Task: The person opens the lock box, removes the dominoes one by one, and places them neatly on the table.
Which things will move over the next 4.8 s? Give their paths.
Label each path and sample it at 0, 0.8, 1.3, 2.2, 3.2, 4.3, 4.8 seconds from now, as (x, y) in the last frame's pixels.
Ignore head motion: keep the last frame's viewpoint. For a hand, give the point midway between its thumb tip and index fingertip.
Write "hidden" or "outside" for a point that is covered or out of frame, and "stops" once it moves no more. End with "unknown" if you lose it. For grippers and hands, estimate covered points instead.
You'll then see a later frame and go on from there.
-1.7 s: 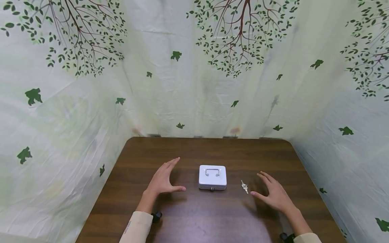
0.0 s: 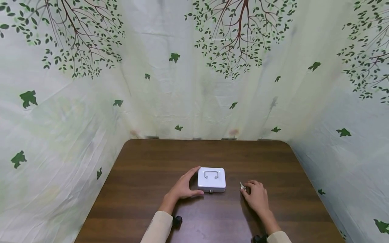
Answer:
small silver keys on a ring: (243, 187) (243, 188) (242, 187) (241, 189) (237, 188) (221, 191) (218, 190)
right hand: (237, 187) (237, 188) (236, 188) (235, 190) (233, 190) (216, 191) (213, 192)

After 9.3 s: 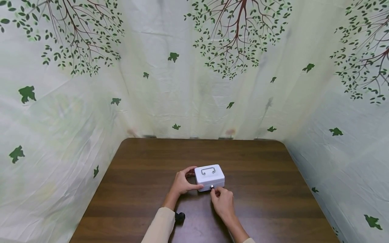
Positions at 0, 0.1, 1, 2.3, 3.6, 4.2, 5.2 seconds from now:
small silver keys on a ring: (213, 189) (213, 189) (212, 192) (211, 192) (210, 199) stops
right hand: (207, 191) (207, 191) (206, 191) (204, 192) (208, 194) (215, 196) (218, 188)

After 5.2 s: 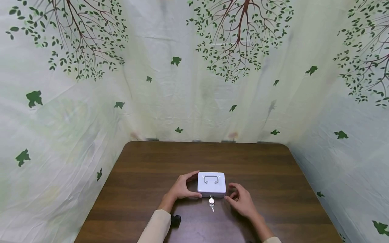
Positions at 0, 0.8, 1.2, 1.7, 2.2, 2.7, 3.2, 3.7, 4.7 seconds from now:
left hand: (195, 183) (195, 183) (195, 184) (196, 182) (196, 179) (196, 175) (195, 171) stops
right hand: (221, 192) (218, 187) (218, 187) (218, 185) (218, 181) (218, 177) (218, 172) stops

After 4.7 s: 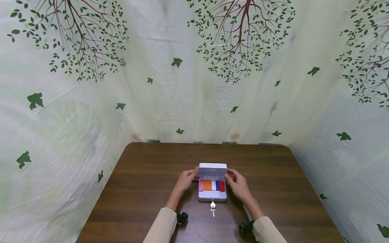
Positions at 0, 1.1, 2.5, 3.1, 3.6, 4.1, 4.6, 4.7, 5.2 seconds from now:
pink domino: (201, 186) (201, 186) (201, 186) (201, 186) (200, 187) (201, 188) (203, 187) (205, 187) (213, 184)
left hand: (194, 171) (194, 184) stops
right hand: (219, 173) (217, 182) (197, 187) (196, 188) (196, 189) (196, 189) (199, 188) (200, 188) (208, 186)

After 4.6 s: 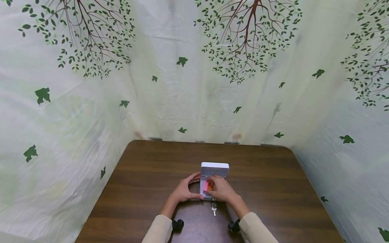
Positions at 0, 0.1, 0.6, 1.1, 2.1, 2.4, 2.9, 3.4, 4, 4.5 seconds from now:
pink domino: (205, 186) (207, 186) (216, 184) (230, 182) (240, 187) stops
right hand: (201, 187) (202, 187) (210, 186) (225, 184) (235, 188) (236, 189) (235, 188) (234, 185) (225, 183) (217, 182)

